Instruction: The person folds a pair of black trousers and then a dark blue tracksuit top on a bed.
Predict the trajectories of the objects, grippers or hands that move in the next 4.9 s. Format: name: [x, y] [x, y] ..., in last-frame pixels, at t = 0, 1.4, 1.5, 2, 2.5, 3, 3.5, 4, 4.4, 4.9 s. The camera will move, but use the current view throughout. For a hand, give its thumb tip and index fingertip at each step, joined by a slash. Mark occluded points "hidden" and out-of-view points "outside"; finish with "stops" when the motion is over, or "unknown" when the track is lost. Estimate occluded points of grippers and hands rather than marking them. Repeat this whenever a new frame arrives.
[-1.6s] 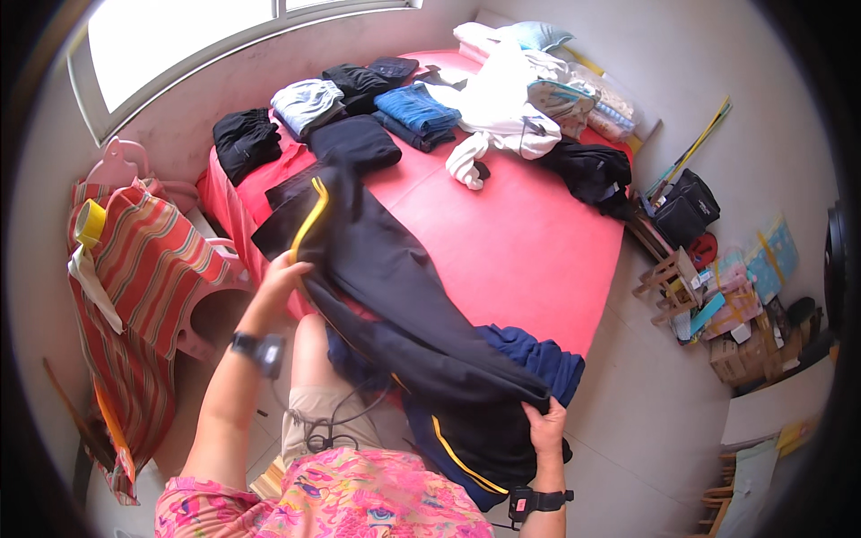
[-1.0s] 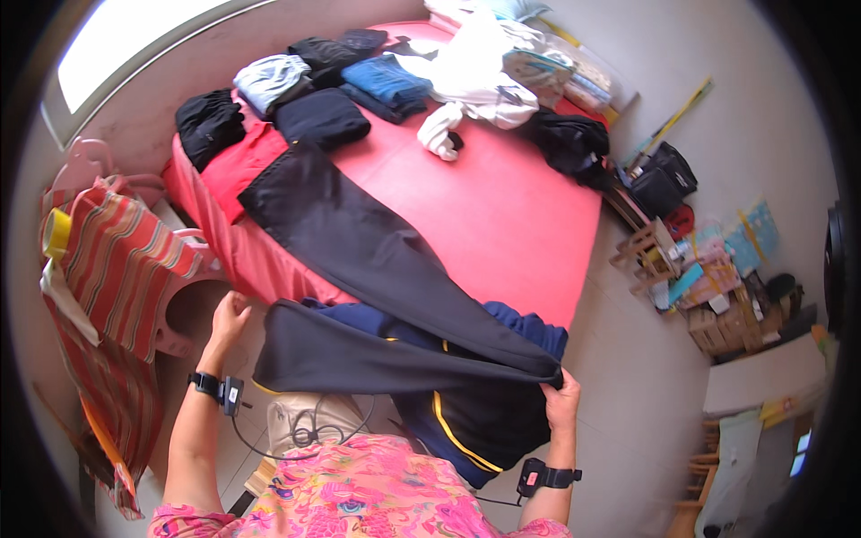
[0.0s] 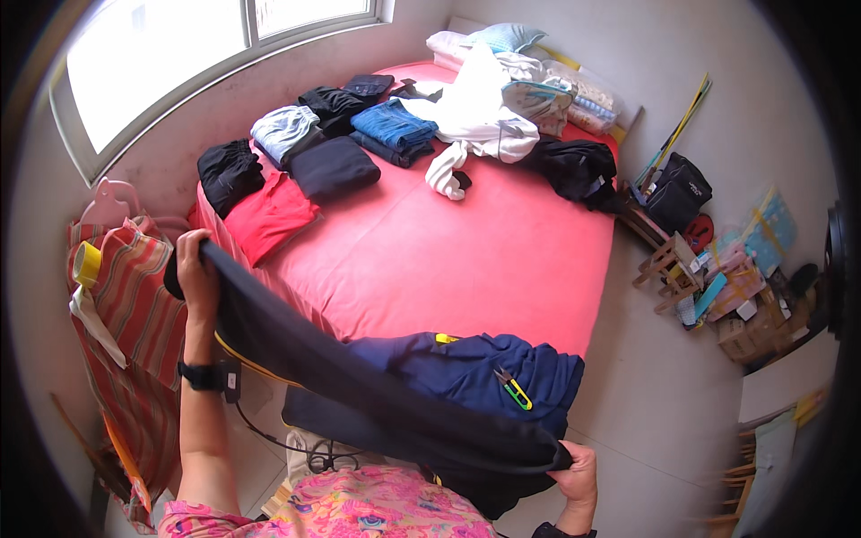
black trousers with yellow stripes: [370, 393] [406, 340] [416, 352] [428, 377] [425, 377] [419, 368] [430, 359] [419, 359] [431, 361] [434, 364]
left hand: [203, 254]/[206, 232] [302, 197]/[297, 175] [317, 212]/[310, 179] [339, 287]/[338, 280] [305, 357]/[312, 342] [235, 358]/[233, 344] [336, 238]/[347, 214] [316, 245]/[319, 238] [404, 316]/[416, 303] [420, 306]/[421, 300]
right hand: [541, 467]/[544, 451] [550, 422]/[553, 419] [549, 421]/[553, 416] [544, 416]/[547, 414] [545, 413]/[547, 409] [543, 416]/[544, 411] [552, 420]/[555, 416] [547, 424]/[566, 404] [524, 410]/[533, 396] [537, 396]/[547, 393]

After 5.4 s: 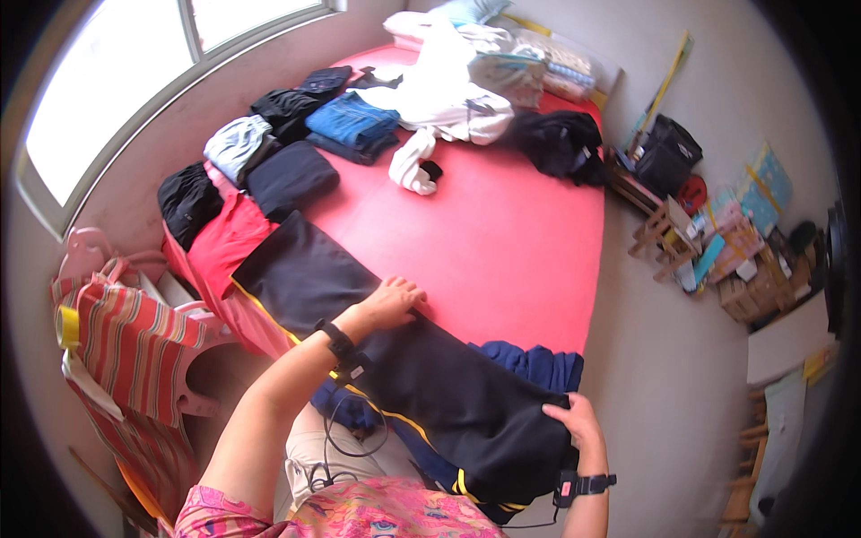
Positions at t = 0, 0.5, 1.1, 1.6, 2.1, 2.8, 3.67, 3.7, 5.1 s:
black trousers with yellow stripes: [410, 370] [428, 390] [446, 390] [390, 474] [413, 338] [469, 344] [487, 351] [487, 353] [402, 342]
left hand: [412, 318]/[421, 303] [352, 277]/[352, 276] [162, 234]/[162, 213] [145, 318]/[145, 300] [210, 275]/[209, 243] [364, 319]/[358, 289] [359, 315]/[350, 284] [359, 315]/[350, 284] [322, 291]/[318, 284]
right hand: [544, 410]/[551, 403] [566, 475]/[582, 459] [718, 437]/[738, 420] [671, 451]/[682, 446] [565, 307]/[582, 283] [588, 381]/[567, 382] [607, 391]/[625, 386] [616, 391]/[630, 388] [481, 304]/[488, 300]

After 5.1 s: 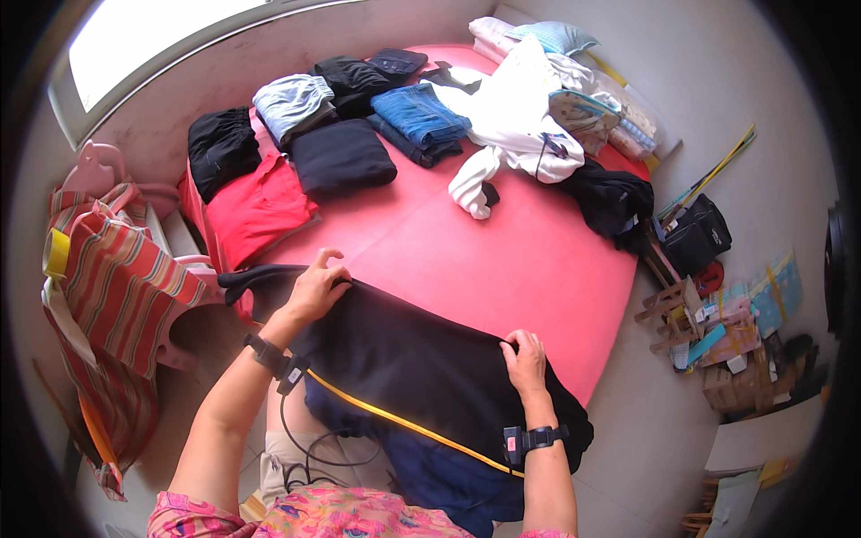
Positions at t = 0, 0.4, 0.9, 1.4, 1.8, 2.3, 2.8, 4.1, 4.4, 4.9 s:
black trousers with yellow stripes: [417, 363] [406, 356] [398, 349] [407, 331] [392, 330] [385, 329] [414, 337] [506, 392] [502, 381] [511, 380]
left hand: [346, 288]/[344, 279] [341, 285]/[342, 271] [244, 278]/[241, 268] [279, 217]/[276, 190] [246, 264]/[229, 260] [247, 289]/[251, 285] [230, 275]/[235, 278] [538, 421]/[559, 387] [406, 361]/[424, 340] [423, 346]/[429, 317]
right hand: [503, 344]/[512, 342] [503, 346]/[512, 339] [550, 371]/[559, 359] [583, 367]/[593, 358] [498, 377]/[522, 352] [510, 379]/[530, 355] [497, 392]/[518, 371] [580, 417]/[551, 397] [540, 411]/[551, 407] [564, 403]/[591, 396]

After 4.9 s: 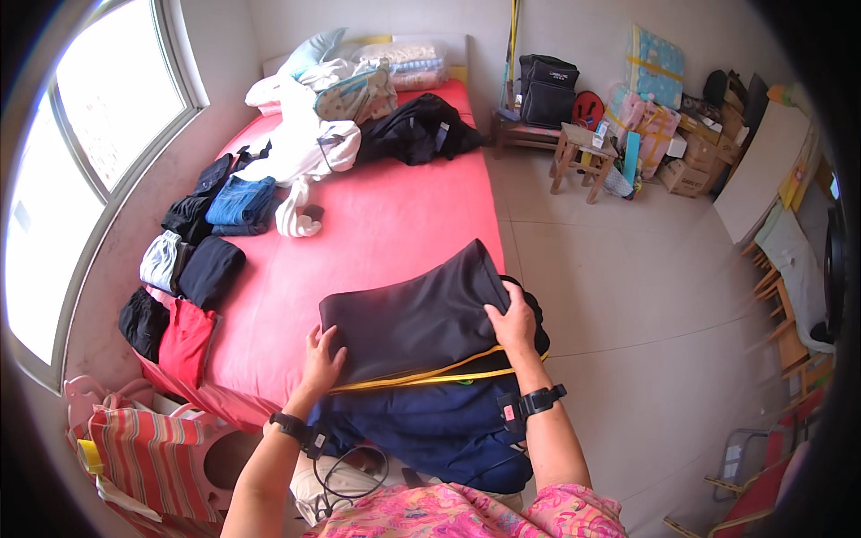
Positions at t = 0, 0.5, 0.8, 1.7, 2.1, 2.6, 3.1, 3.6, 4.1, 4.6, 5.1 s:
black trousers with yellow stripes: [424, 323] [423, 329] [432, 329] [333, 336] [327, 339] [331, 340] [333, 344] [342, 345] [346, 344] [344, 352] [343, 357]
left hand: [344, 350]/[332, 326] [333, 341]/[334, 349] [340, 334]/[347, 337] [225, 352]/[214, 333] [354, 379]/[355, 365] [360, 362]/[361, 351] [373, 386]/[380, 372] [333, 310]/[331, 303] [353, 314]/[345, 306] [346, 328]/[347, 318] [317, 393]/[327, 376]
right hand: [487, 305]/[506, 281] [507, 330]/[529, 326] [544, 350]/[546, 361] [464, 360]/[475, 356] [383, 374]/[381, 361] [392, 379]/[394, 368] [381, 364]/[380, 354] [376, 372]/[376, 355] [370, 375]/[384, 367] [392, 359]/[401, 360] [340, 309]/[353, 286]

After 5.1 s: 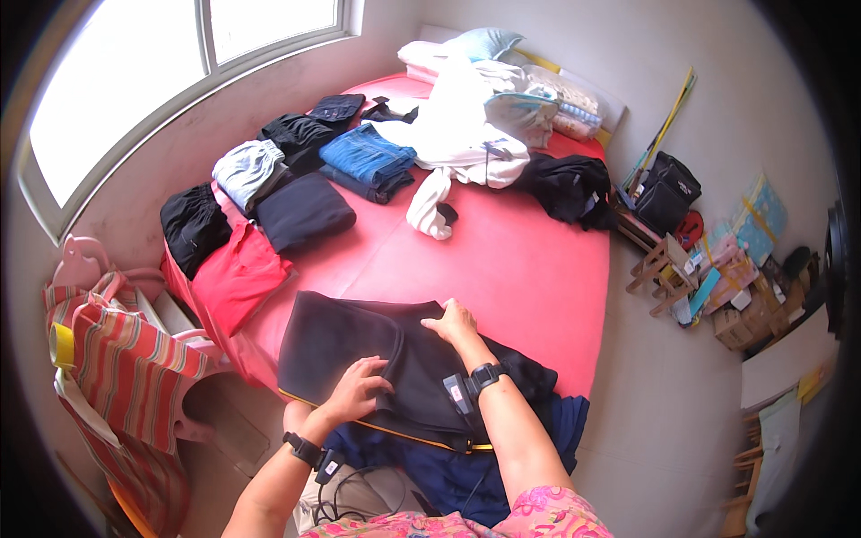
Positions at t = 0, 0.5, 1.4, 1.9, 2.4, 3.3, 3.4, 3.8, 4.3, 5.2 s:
black trousers with yellow stripes: [410, 374] [411, 370] [422, 384] [418, 385] [420, 382] [423, 377] [425, 374] [416, 369] [408, 369] [439, 381]
left hand: [369, 400]/[390, 389] [375, 399]/[394, 389] [439, 364]/[445, 351] [445, 347]/[446, 326] [446, 366]/[456, 341] [439, 369]/[455, 336] [401, 365]/[415, 330] [294, 351]/[284, 334] [302, 339]/[302, 331] [375, 352]/[377, 317]
right hand: [425, 322]/[447, 304] [432, 329]/[430, 321] [445, 349]/[432, 350] [464, 348]/[472, 343] [471, 359]/[483, 356] [441, 414]/[447, 386] [439, 402]/[448, 371] [403, 369]/[420, 336] [405, 369]/[420, 337] [396, 368]/[415, 336]

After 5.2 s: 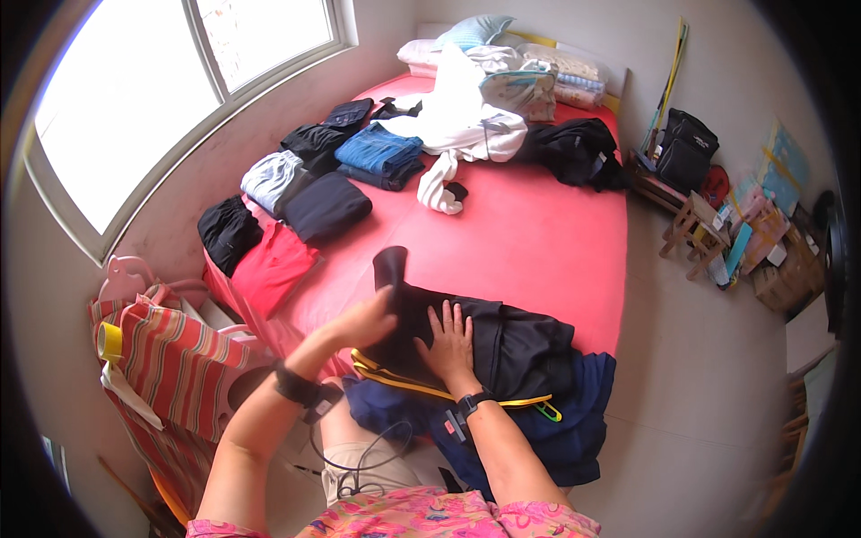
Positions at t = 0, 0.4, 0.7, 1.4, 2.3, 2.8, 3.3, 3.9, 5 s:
black trousers with yellow stripes: [457, 347] [468, 342] [472, 341] [477, 344] [473, 341] [477, 339] [477, 343] [477, 347] [499, 340]
left hand: [390, 319]/[392, 289] [436, 347]/[432, 312] [443, 354]/[446, 329] [445, 324]/[450, 292] [403, 371]/[414, 348] [397, 372]/[404, 358] [422, 327]/[434, 294] [419, 329]/[418, 287] [493, 321]/[483, 308]
right hand: [418, 339]/[433, 307] [428, 328]/[432, 306] [443, 321]/[434, 326] [466, 332]/[477, 325] [442, 397]/[435, 365] [453, 391]/[443, 362] [441, 339]/[451, 302] [456, 343]/[472, 306] [491, 351]/[481, 336]

